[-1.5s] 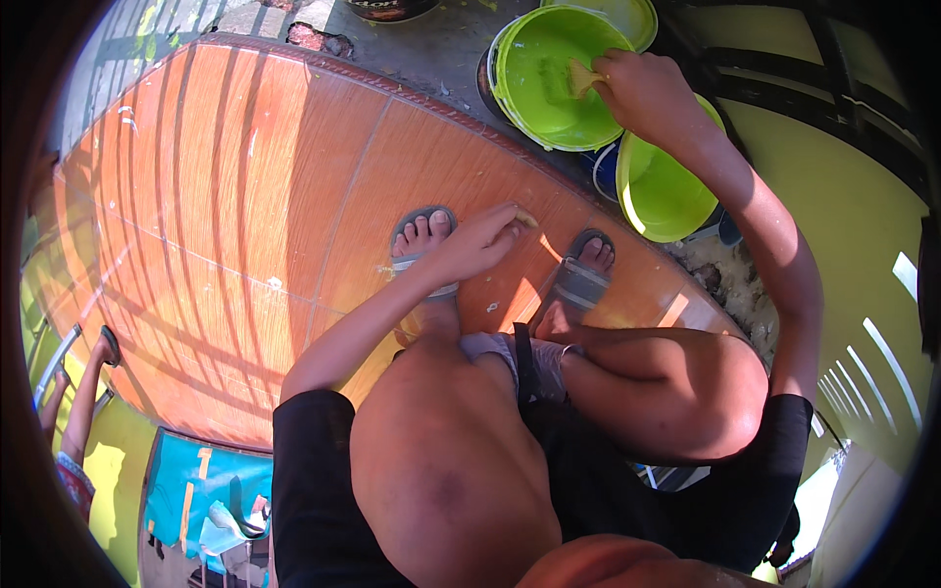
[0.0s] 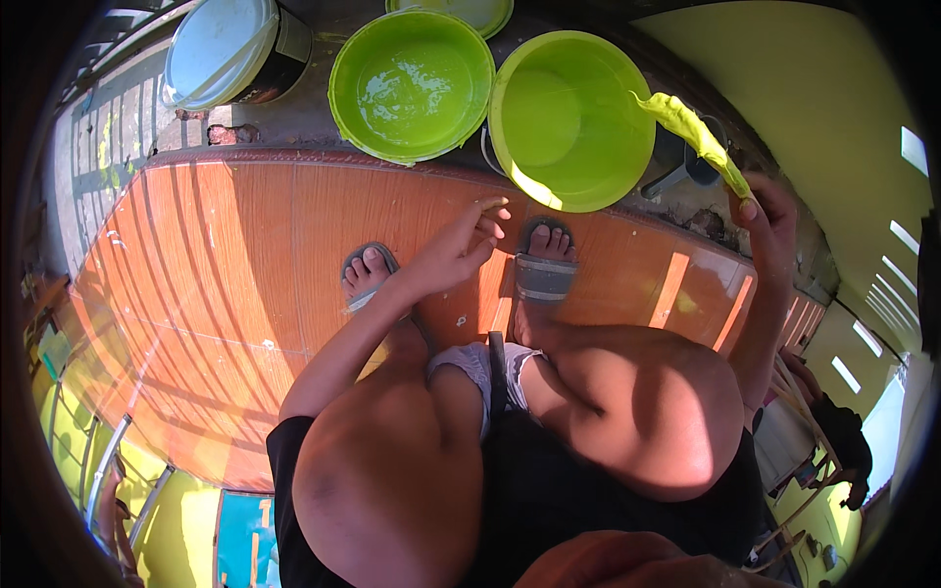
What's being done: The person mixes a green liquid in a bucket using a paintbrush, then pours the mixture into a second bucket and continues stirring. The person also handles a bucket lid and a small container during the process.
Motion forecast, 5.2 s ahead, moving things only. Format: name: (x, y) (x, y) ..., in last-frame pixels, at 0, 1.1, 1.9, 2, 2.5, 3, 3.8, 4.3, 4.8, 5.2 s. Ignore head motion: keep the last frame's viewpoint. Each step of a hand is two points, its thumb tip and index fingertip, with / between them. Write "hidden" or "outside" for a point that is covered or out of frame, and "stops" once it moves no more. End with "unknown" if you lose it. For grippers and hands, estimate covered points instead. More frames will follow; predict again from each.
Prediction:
wooden-handled paintbrush: (706, 144) (704, 107) (687, 106) (704, 106) (638, 85) (627, 70) (425, 73) (421, 84) (469, 94) (491, 99)
left hand: (492, 239)/(501, 203) (501, 196)/(515, 175) (497, 187)/(517, 171) (500, 189)/(515, 177) (432, 239)/(437, 230) (416, 262)/(409, 255) (410, 275)/(411, 263) (409, 278)/(410, 268) (405, 275)/(406, 268) (402, 275)/(403, 272)
right hand: (736, 195)/(722, 178) (735, 107)/(749, 136) (722, 116)/(721, 107) (740, 119)/(739, 110) (686, 101)/(672, 93) (664, 88)/(656, 74) (493, 59)/(491, 30) (450, 80)/(449, 65) (521, 97)/(525, 77) (548, 126)/(538, 110)

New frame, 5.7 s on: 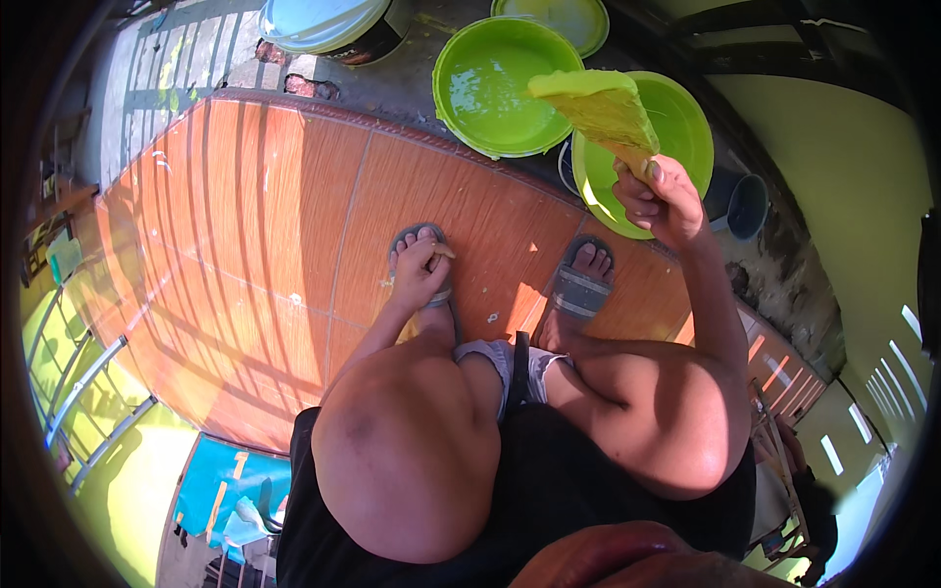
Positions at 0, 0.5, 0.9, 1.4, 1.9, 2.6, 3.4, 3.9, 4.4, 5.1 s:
wooden-handled paintbrush: (615, 121) (589, 112) (695, 174) (717, 159) (748, 165) (734, 166) (545, 96) (507, 100) (594, 113) (741, 187)
left hand: (445, 258)/(449, 255) (446, 260)/(448, 255) (506, 235)/(517, 210) (570, 200)/(582, 189) (570, 198)/(584, 190) (566, 196)/(583, 188) (558, 208)/(575, 192) (546, 212)/(564, 201) (562, 215)/(579, 204) (576, 224)/(584, 204)
right hand: (658, 167)/(614, 170) (633, 153)/(597, 179) (732, 190)/(718, 223) (750, 159)/(754, 189) (778, 182)/(777, 191) (770, 188)/(768, 166) (581, 100)/(582, 81) (546, 104)/(544, 87) (648, 136)/(632, 130) (746, 219)/(702, 216)

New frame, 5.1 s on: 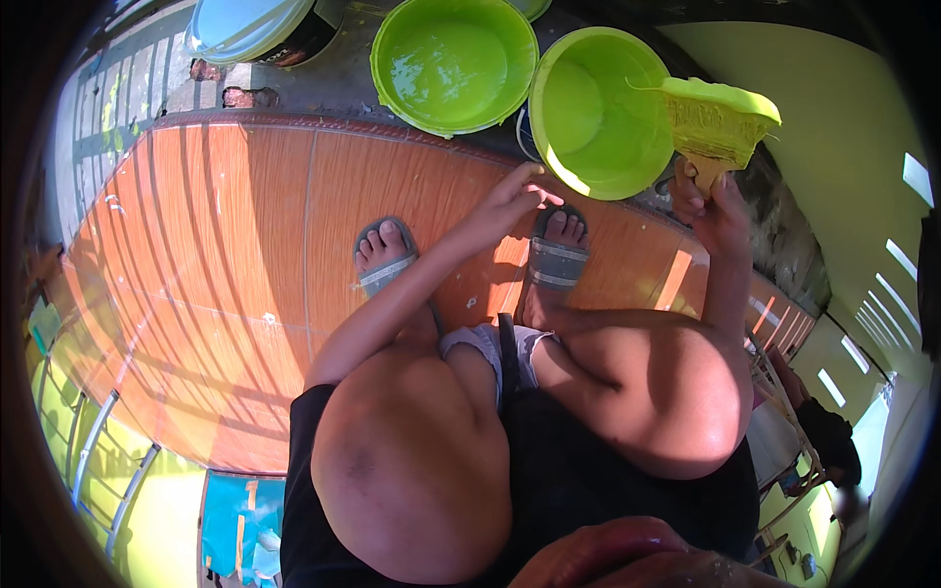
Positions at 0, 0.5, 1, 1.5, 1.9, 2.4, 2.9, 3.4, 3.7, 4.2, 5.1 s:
wooden-handled paintbrush: (715, 135) (682, 116) (704, 115) (681, 111) (705, 115) (730, 96) (459, 55) (504, 65) (555, 86) (718, 153) (693, 113)
left hand: (543, 194)/(549, 172) (547, 191)/(558, 173) (548, 194)/(558, 172) (548, 193)/(558, 172) (546, 193)/(557, 171) (530, 186)/(547, 161) (510, 182)/(528, 165) (510, 185)/(528, 167) (517, 195)/(533, 176) (528, 201)/(541, 178) (540, 187)/(553, 173)
right hand: (724, 168)/(676, 170) (723, 122)/(726, 152) (744, 115)/(746, 134) (724, 128)/(719, 109) (740, 133)/(736, 116) (773, 124)/(766, 103) (476, 63)/(477, 50) (559, 73)/(558, 56) (604, 111)/(595, 93) (746, 205)/(722, 173) (731, 112)/(733, 135)

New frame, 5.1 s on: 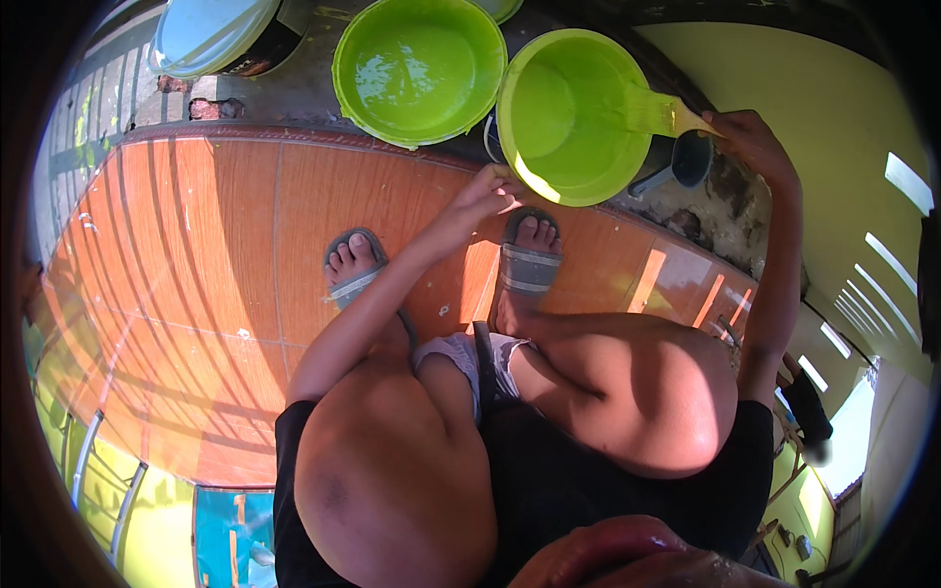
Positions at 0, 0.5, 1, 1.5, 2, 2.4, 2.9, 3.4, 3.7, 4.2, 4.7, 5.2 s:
wooden-handled paintbrush: (668, 115) (698, 122) (670, 114) (727, 139) (674, 160) (693, 163) (511, 84) (420, 73) (431, 64) (422, 78) (501, 70) (558, 64)
white bucket lid with green-painted underside: (500, 7) (500, 7) (500, 7) (500, 7) (500, 7) outside outside (236, 94) (198, 103) (225, 110) (282, 69) (342, 55)
left hand: (509, 194)/(523, 179) (510, 193)/(523, 171) (505, 195)/(518, 174) (435, 201)/(458, 177) outside outside outside (251, 196)/(226, 178) (253, 182)/(227, 170) (275, 190)/(245, 181) (313, 159)/(291, 149) (349, 144)/(331, 129)
right hand: (707, 114)/(709, 135) (739, 132)/(738, 155) (709, 129)/(703, 113) (756, 171)/(757, 153) (682, 199)/(672, 179) (687, 202)/(674, 176) (562, 101)/(554, 78) (445, 72)/(440, 61) (460, 64)/(467, 52) (432, 58)/(463, 71) (560, 71)/(561, 108) (631, 101)/(586, 116)

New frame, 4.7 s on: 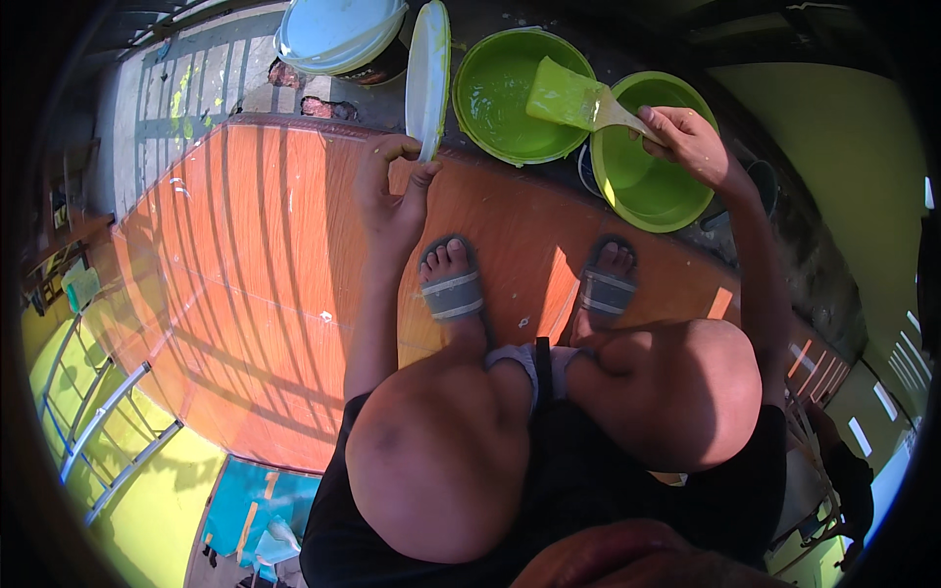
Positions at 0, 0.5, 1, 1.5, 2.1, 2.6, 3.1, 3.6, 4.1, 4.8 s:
wooden-handled paintbrush: (593, 106) (639, 104) (721, 168) (718, 165) (715, 171) (714, 144) (744, 152) (715, 149) (741, 152) (724, 151)
white bucket lid with green-painted underside: (428, 81) (463, 79) (517, 88) (523, 91) (519, 96) (505, 82) (505, 92) stops
left hand: (435, 160)/(417, 149) (466, 153)/(453, 139) (520, 162)/(525, 147) (528, 163)/(534, 151) (538, 162)/(548, 145) (505, 147)/(518, 140) (583, 213)/(573, 180) (626, 207)/(587, 186) (626, 203)/(614, 183) (630, 204)/(616, 175)
right hand: (641, 109)/(641, 142) (696, 135)/(661, 148) (766, 202)/(754, 197) (760, 171)/(757, 185) (750, 180)/(755, 188) (746, 142)/(756, 156) (777, 152)/(788, 171) (753, 162)/(752, 149) (775, 166)/(773, 152) (757, 161)/(755, 146)

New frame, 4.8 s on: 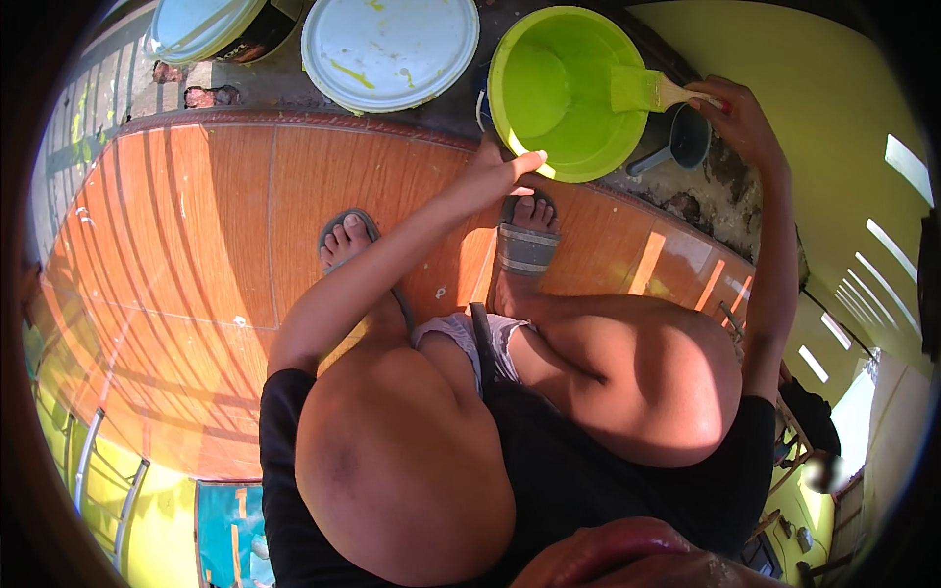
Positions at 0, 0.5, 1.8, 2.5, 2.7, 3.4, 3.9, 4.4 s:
wooden-handled paintbrush: (654, 91) (669, 111) (656, 96) (703, 110) (606, 117) (529, 80) (550, 95) (547, 109)
left hand: (546, 154)/(528, 122) (546, 156)/(529, 123) (546, 150)/(525, 130) (547, 149)/(526, 135) (535, 157)/(516, 139) (384, 223)/(394, 213) (411, 181)/(424, 168) (380, 235)/(390, 229)
right hand: (694, 102)/(691, 87) (715, 119)/(710, 109) (694, 88)/(713, 119) (743, 124)/(741, 151) (653, 125)/(657, 126) (542, 98)/(547, 90) (557, 108)/(560, 102) (554, 113)/(561, 111)

